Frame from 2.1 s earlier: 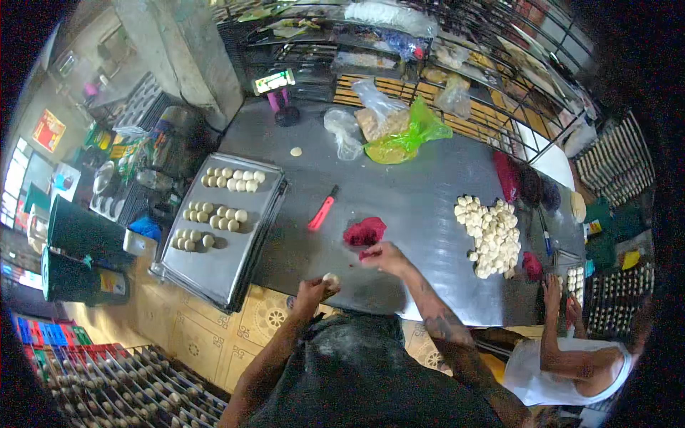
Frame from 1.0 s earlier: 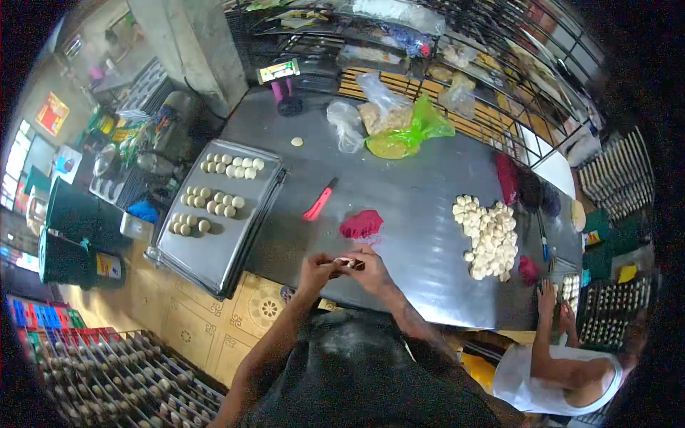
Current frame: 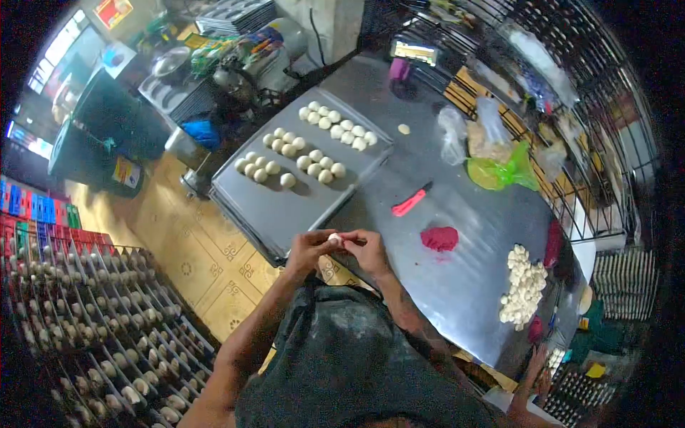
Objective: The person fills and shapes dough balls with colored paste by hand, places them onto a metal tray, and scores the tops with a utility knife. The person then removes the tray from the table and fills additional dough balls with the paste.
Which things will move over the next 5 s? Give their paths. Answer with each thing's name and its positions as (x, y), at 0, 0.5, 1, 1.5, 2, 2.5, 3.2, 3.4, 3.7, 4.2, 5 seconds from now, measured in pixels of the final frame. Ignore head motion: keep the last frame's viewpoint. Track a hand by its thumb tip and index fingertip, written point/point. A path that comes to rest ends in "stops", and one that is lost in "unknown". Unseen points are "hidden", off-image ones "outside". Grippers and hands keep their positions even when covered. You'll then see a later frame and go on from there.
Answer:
white dough ball: (335, 240) (276, 189) stops
white dough ball: hidden hidden hidden (508, 296) (388, 255) (381, 246) (400, 272) (414, 263) (396, 251) (407, 264) (409, 279)
pinch of red paste: hidden hidden hidden hidden hidden (454, 249) (424, 270) (426, 263) (401, 253) hidden hidden
left hand: (336, 241)/(336, 235) (284, 190)/(281, 177) (377, 267)/(376, 255) (401, 280)/(402, 271) (392, 263)/(393, 258) (387, 248)/(387, 246) (412, 277)/(409, 280) (420, 261)/(420, 268) (398, 253)/(398, 256) (409, 266)/(410, 263) (416, 287)/(420, 275)
right hand: (345, 239)/(342, 233) (383, 258)/(381, 245) (507, 295)/(520, 288) (510, 296)/(510, 296) (451, 256)/(457, 250) (453, 252)/(456, 250) (426, 279)/(423, 272) (426, 274)/(429, 265) (418, 264)/(419, 252) (415, 273)/(419, 262) (420, 290)/(422, 284)

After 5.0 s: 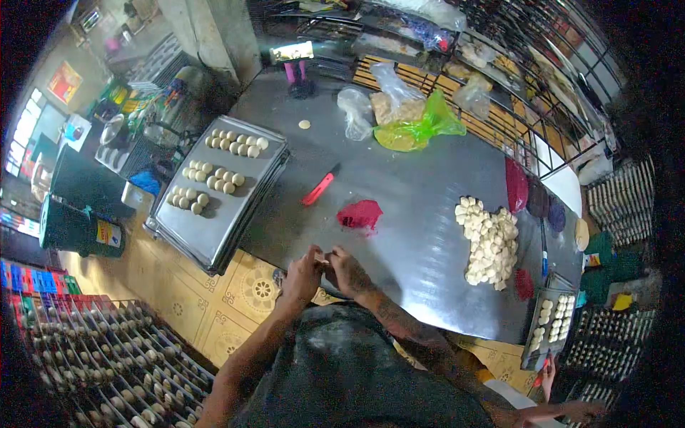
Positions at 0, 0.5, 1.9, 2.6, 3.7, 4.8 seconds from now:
white dough ball: (323, 260) (266, 239) (210, 203) stops
white dough ball: hidden hidden (473, 275) (296, 245) (325, 258) (314, 246)
pinch of red paste: hidden hidden hidden hidden (347, 241) (318, 251)
left hand: (323, 265)/(323, 252) (244, 234)/(249, 229) (303, 269)/(305, 258) (297, 244)/(296, 245) (321, 249)/(326, 254) (311, 246)/(312, 247)
right hand: (329, 267)/(329, 261) (269, 240)/(268, 235) (466, 277)/(468, 276) (383, 220)/(386, 207) (353, 245)/(353, 240) (315, 252)/(316, 242)

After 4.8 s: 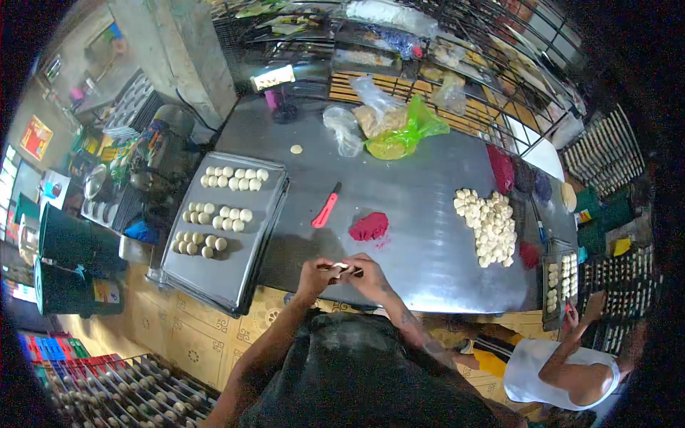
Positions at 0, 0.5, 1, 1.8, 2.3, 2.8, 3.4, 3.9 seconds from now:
white dough ball: (340, 266) (358, 276) (301, 276) (215, 254) stops
white dough ball: hidden hidden hidden hidden (485, 244) (486, 243) (304, 266) (317, 280)
left hand: (339, 267)/(338, 267) (360, 280)/(360, 275) (297, 279)/(296, 271) (220, 262)/(214, 251) (314, 296)/(311, 291) (350, 276)/(348, 267) (306, 269)/(306, 264) (319, 281)/(318, 281)
right hand: (346, 272)/(345, 261) (373, 278)/(369, 275) (307, 274)/(302, 267) (402, 259)/(401, 247) (480, 249)/(488, 240) (484, 239)/(484, 237) (385, 221)/(384, 210) (388, 228)/(389, 221)

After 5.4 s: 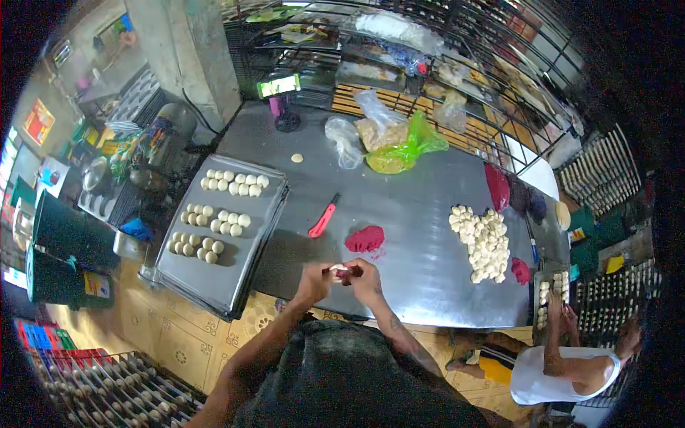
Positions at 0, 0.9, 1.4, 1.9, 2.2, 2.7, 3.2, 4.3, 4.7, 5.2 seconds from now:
white dough ball: (338, 272) (341, 283) (262, 279) (221, 246) (227, 249) stops
white dough ball: hidden hidden hidden hidden hidden (478, 257) (456, 254) (329, 291) (338, 294) (343, 269)
pinch of red paste: hidden hidden hidden hidden hidden hidden hidden hidden (387, 241) (352, 261)
left hand: (338, 273)/(338, 268) (339, 288)/(341, 278) (256, 279)/(259, 272) (224, 251)/(226, 241) (240, 263)/(235, 251) (319, 311)/(314, 306) (354, 277)/(352, 272) (333, 290)/(331, 293) (342, 294)/(340, 295) (347, 268)/(342, 268)
right hand: (344, 271)/(343, 265) (344, 288)/(346, 280) (268, 278)/(265, 273) (314, 283)/(311, 273) (426, 265)/(428, 255) (475, 262)/(482, 250) (455, 253)/(456, 250) (387, 239)/(384, 231) (388, 244)/(388, 236) (356, 267)/(357, 259)

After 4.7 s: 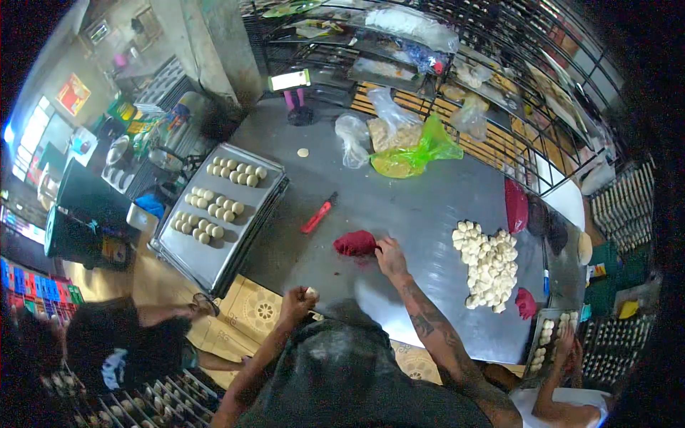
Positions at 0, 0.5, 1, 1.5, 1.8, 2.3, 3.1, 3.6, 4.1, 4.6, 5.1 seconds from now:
white dough ball: (311, 293) (322, 270) (334, 275) (322, 291) (317, 290) (303, 287) (282, 284) (206, 241) (212, 242) stops
pinch of red paste: (376, 248) (332, 263) (336, 276) hidden hidden hidden hidden hidden hidden hidden hidden
left hand: (316, 293)/(314, 295) (322, 269)/(319, 268) (330, 273)/(332, 273) (319, 291)/(320, 289) (310, 291)/(313, 291) (296, 284)/(299, 275) (273, 282)/(276, 279) (205, 238)/(206, 233) (211, 248)/(206, 238) (245, 283)/(243, 277) (266, 260)/(268, 254)
right hand: (376, 251)/(378, 243) (335, 269)/(337, 261) (336, 275)/(337, 270) (327, 291)/(328, 282) (319, 290)/(319, 284) (304, 288)/(304, 285) (289, 285)/(285, 279) (289, 280)/(287, 271) (389, 284)/(392, 273) (466, 290)/(478, 277) (472, 301)/(480, 295)

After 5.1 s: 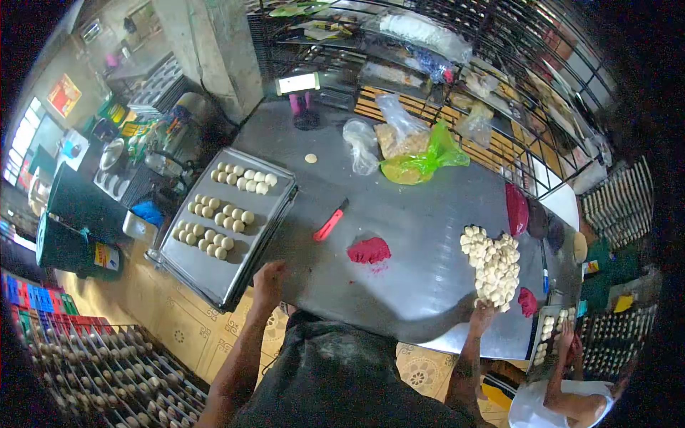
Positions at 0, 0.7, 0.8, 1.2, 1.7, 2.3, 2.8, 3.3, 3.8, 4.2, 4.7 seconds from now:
red utility knife: (330, 223) (330, 223) (330, 223) (330, 223) (330, 223) (330, 223) (330, 223) (330, 223) (325, 228) (331, 234) (211, 278)
metal baking tray with dough balls: (225, 224) (225, 224) (225, 224) (225, 224) (225, 224) (225, 224) (222, 224) (224, 238) (222, 237) (223, 237) (206, 243)
white dough piece: hidden (500, 305) (503, 304) (382, 282) (381, 294) (396, 290) stops
left hand: (283, 273)/(285, 266) (346, 286)/(348, 281) (342, 280)/(344, 275) (376, 286)/(378, 279) (341, 305)/(339, 297) (195, 294)/(196, 291) (195, 284)/(203, 287) (174, 286)/(179, 291) (205, 270)/(193, 247) (206, 269)/(196, 249) (190, 271)/(186, 254)
right hand: (480, 302)/(487, 296) (496, 297)/(498, 297) (501, 296)/(502, 296) (390, 279)/(394, 273) (386, 288)/(385, 286) (301, 243)/(304, 232) (287, 181)/(294, 173) (287, 214)/(290, 211) (326, 222)/(334, 210) (325, 224)/(330, 219) (208, 260)/(213, 244)

